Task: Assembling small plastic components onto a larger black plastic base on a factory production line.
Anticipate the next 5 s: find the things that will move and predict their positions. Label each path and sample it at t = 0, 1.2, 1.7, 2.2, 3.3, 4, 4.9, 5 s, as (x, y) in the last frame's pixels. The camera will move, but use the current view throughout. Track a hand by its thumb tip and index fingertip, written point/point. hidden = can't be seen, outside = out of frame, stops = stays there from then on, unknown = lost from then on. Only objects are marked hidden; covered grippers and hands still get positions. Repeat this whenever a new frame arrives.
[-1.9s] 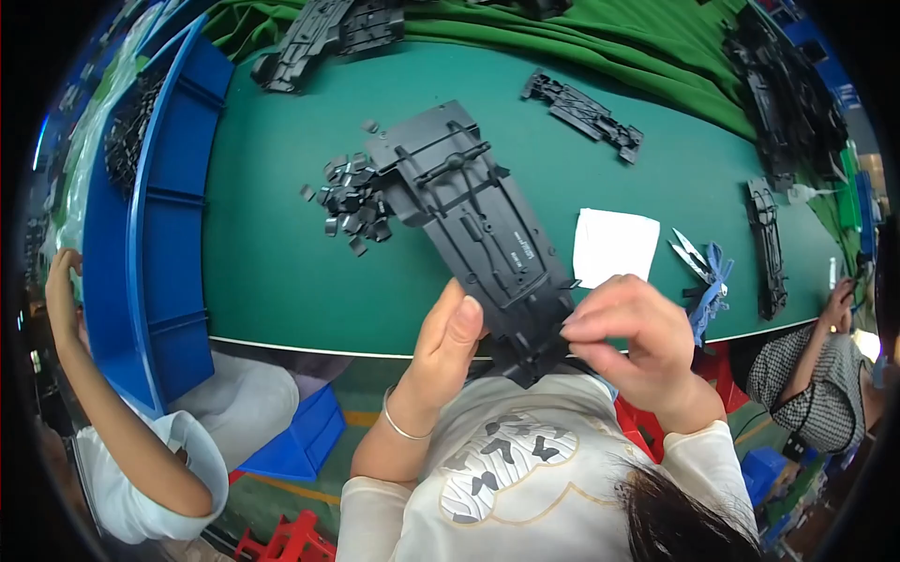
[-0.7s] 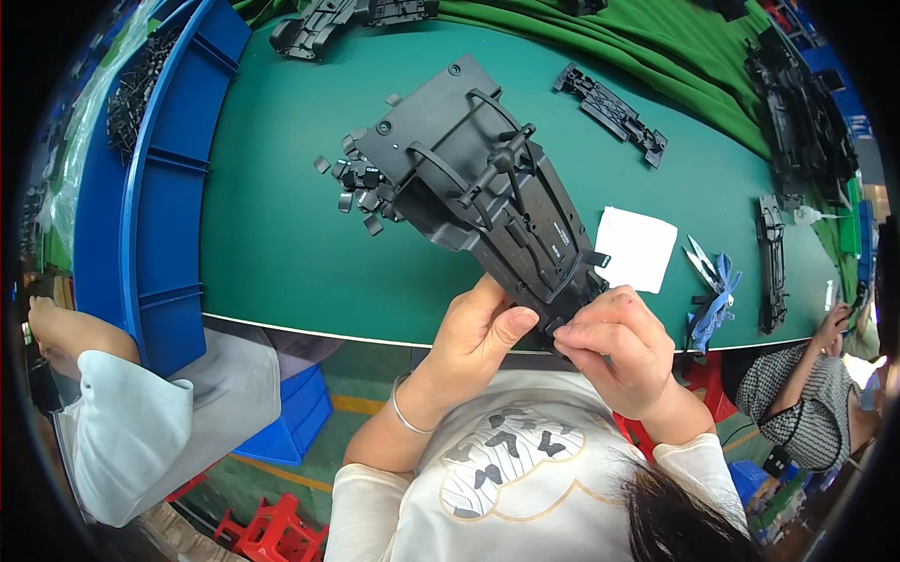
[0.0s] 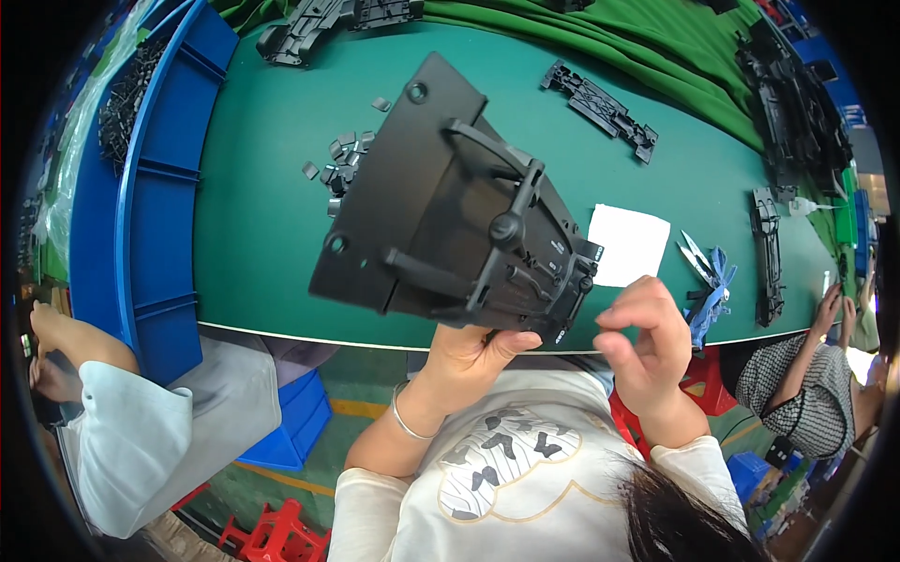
black plastic car chassis: (485, 232) (504, 271) (496, 263) (500, 266) (504, 272) (447, 230) (766, 217) (766, 217)
small black plastic clip: (560, 336) hidden hidden hidden hidden (529, 324) hidden hidden
left hand: (537, 341)/(538, 307) (545, 356)/(542, 307) (541, 352)/(530, 306) (539, 346)/(528, 306) (542, 342)/(527, 297) (484, 333)/(472, 272) (517, 311)/(535, 279) (510, 310)/(528, 280)
right hand: (577, 341)/(596, 326) (556, 331)/(569, 332) (561, 328)/(572, 330) (553, 331)/(568, 336) (546, 333)/(572, 334) (528, 343)/(593, 233) (741, 231)/(772, 201) (666, 138)/(687, 82)

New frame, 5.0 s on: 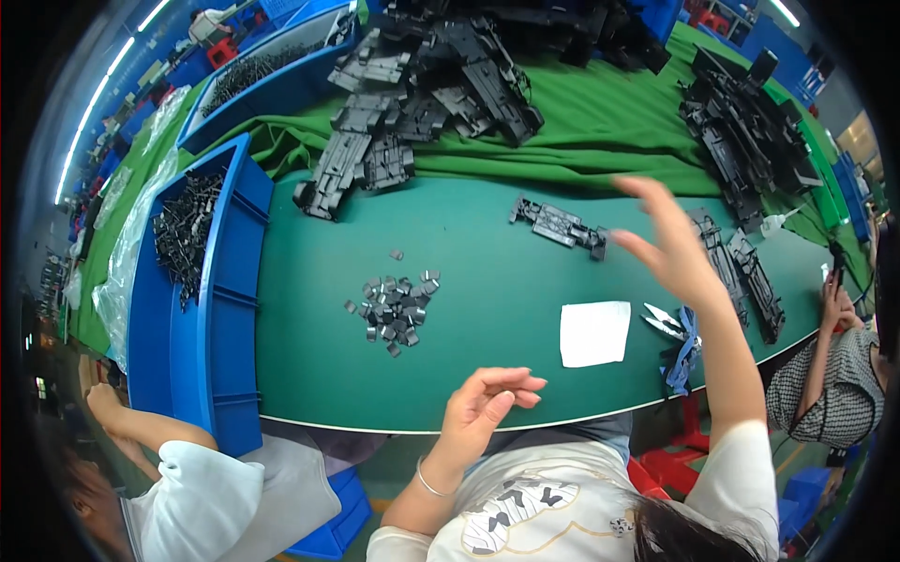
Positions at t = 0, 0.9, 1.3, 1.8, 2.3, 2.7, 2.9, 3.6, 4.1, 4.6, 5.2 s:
black plastic car chassis: (498, 93) (572, 242) (538, 271) (597, 377) (519, 330) (495, 316) (507, 311) stops
small black plastic clip: hidden hidden hidden (439, 280) (534, 301) (602, 316) (609, 328) (605, 336) (603, 340) (608, 336) (642, 339)
left hand: (510, 396)/(524, 372) (516, 388)/(527, 366) (490, 401)/(504, 347) (546, 451)/(560, 417) (529, 447)/(536, 377) (531, 451)/(509, 356) (534, 437)/(515, 354) (545, 424)/(521, 354) stops
right hand: (623, 233)/(633, 178) (675, 284)/(576, 277) (591, 300)/(551, 290) (469, 291)/(456, 277) (464, 298)/(447, 288) (610, 316)/(606, 305) (620, 331)/(614, 319) (623, 344)/(620, 337) (622, 348)/(616, 339) (623, 345)/(624, 335) (650, 340)/(644, 333)

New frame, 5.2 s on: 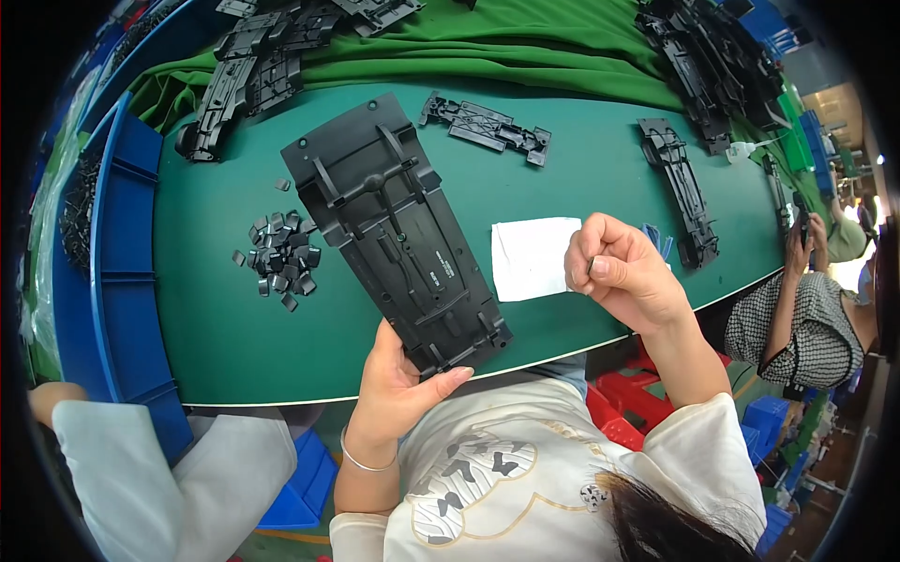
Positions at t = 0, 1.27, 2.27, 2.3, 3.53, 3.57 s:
black plastic car chassis: (401, 246) (413, 259) (423, 265) (423, 265) (551, 313) (547, 310)
small black plastic clip: (589, 267) (495, 301) (500, 302) (499, 302) hidden hidden
left hand: (472, 376)/(432, 293) (478, 369)/(454, 334) (476, 369)/(454, 329) (476, 369)/(454, 331) (483, 425)/(503, 374) (482, 424)/(498, 368)
right hand: (600, 267)/(590, 258) (515, 331)/(507, 308) (520, 306)/(522, 290) (525, 304)/(528, 291) (352, 191)/(336, 181) (349, 193)/(332, 182)

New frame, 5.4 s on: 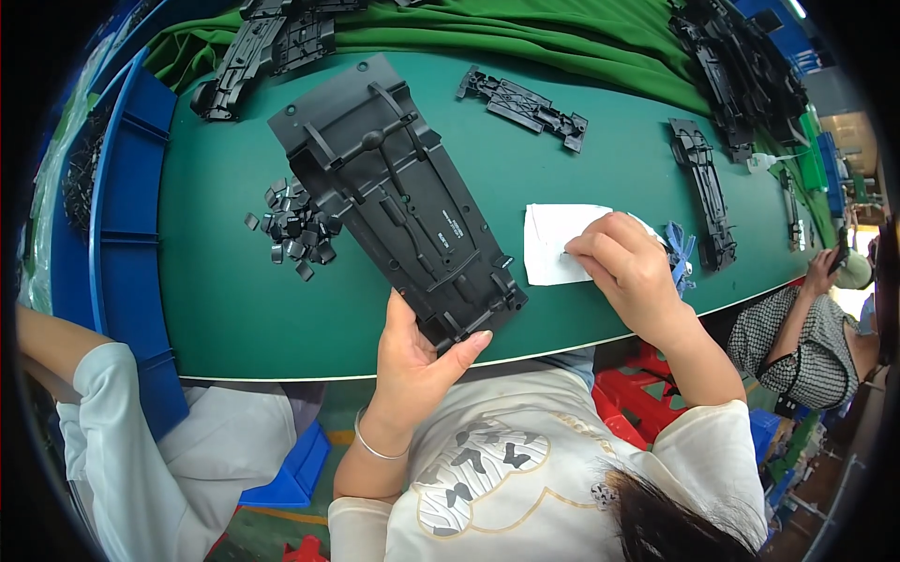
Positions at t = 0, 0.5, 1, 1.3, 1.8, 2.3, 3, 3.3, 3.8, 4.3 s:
black plastic car chassis: (401, 214) (404, 214) (400, 211) (414, 209) (420, 206) (434, 202) (440, 203) (447, 211) (493, 238) (488, 245)
small black plastic clip: (506, 261) (508, 260) (503, 258) (516, 256) (513, 249) (519, 249) (526, 249) (523, 246) hidden hidden
small black plastic clip: (567, 251) (569, 252) (609, 263) (572, 300) (480, 334) (484, 332) (487, 327) (507, 327) hidden hidden
left hand: (487, 337)/(438, 256) (489, 336)/(441, 258) (488, 339)/(438, 256) (495, 341)/(454, 264) (489, 336)/(449, 292) (497, 332)/(457, 285) (500, 331)/(471, 287) (497, 334)/(475, 299) (498, 341)/(484, 301) (496, 333)/(488, 296)
right hand: (588, 260)/(584, 250) (593, 263)/(586, 250) (619, 263)/(614, 255) (578, 300)/(585, 286) (506, 357)/(497, 338) (511, 356)/(498, 335) (513, 358)/(500, 332) (513, 342)/(523, 322) (501, 340)/(504, 342) (495, 338)/(500, 342)

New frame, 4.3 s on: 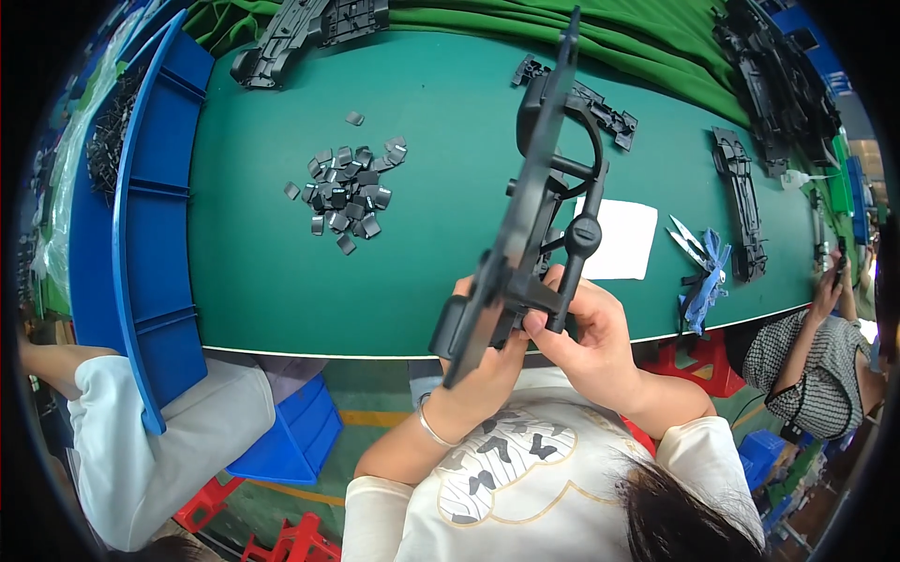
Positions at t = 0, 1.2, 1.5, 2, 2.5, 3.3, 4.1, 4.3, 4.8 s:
black plastic car chassis: (527, 232) (412, 251) (665, 175) (725, 190) (736, 197) stops
black plastic car chassis: hidden outside outside outside outside outside (321, 290) (335, 278) (365, 252)
small black plastic clip: hidden hidden hidden hidden hidden hidden (397, 160) (396, 160) (523, 185)
left hand: (527, 321)/(524, 283) (541, 335)/(515, 287) (510, 325)/(496, 270) (512, 317)/(504, 271) (526, 320)/(528, 282) (496, 308)/(500, 278) (317, 320)/(308, 283) (350, 310)/(330, 271) (411, 311)/(358, 245)
right hand: (528, 325)/(532, 330) (534, 345)/(580, 260) (684, 287)/(731, 244) (746, 248)/(770, 225) outside outside (419, 164)/(414, 148) (416, 161)/(407, 143) (526, 187)/(536, 179)

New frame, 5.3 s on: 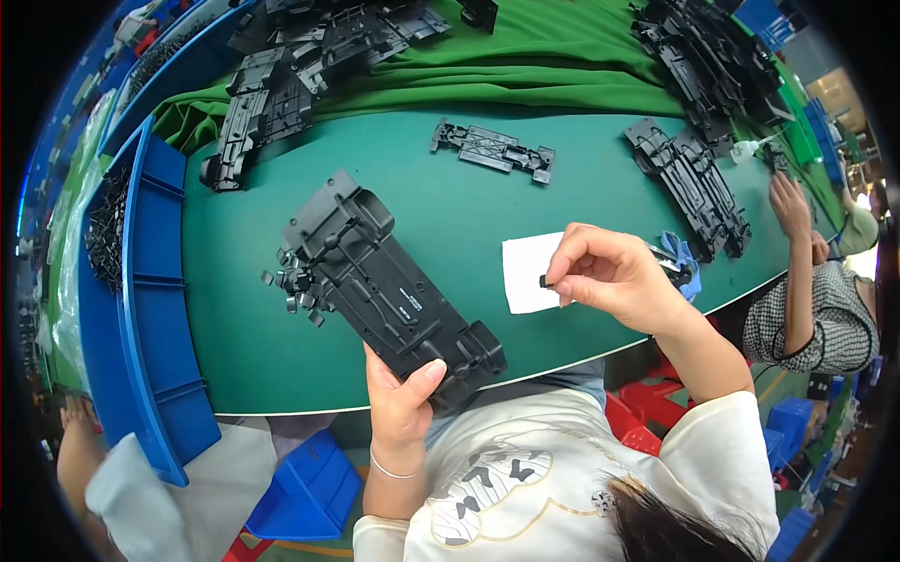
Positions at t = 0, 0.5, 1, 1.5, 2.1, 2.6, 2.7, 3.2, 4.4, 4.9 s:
black plastic car chassis: (394, 292) (389, 285) (388, 285) (381, 286) (383, 284) (366, 281) (364, 282) (376, 286) (372, 295) (385, 328)
small black plastic clip: (544, 281) (547, 267) (539, 266) (536, 269) (564, 256) (496, 317) (482, 326) (480, 324) (479, 323) (481, 331)
left hand: (443, 364)/(397, 303) (453, 368)/(406, 305) (456, 368)/(409, 306) (450, 370)/(402, 308) (447, 368)/(402, 305) (449, 366)/(411, 315) (451, 366)/(417, 324) (463, 366)/(447, 335) (467, 366)/(457, 341) (475, 380)/(467, 345)
right hand: (561, 292)/(553, 277) (563, 268)/(559, 259) (564, 271)/(557, 266) (563, 273)/(562, 267) (572, 258)/(572, 248) (523, 332)/(506, 319) (509, 339)/(492, 326) (505, 341)/(491, 323) (511, 325)/(511, 311) (488, 324)/(491, 336)

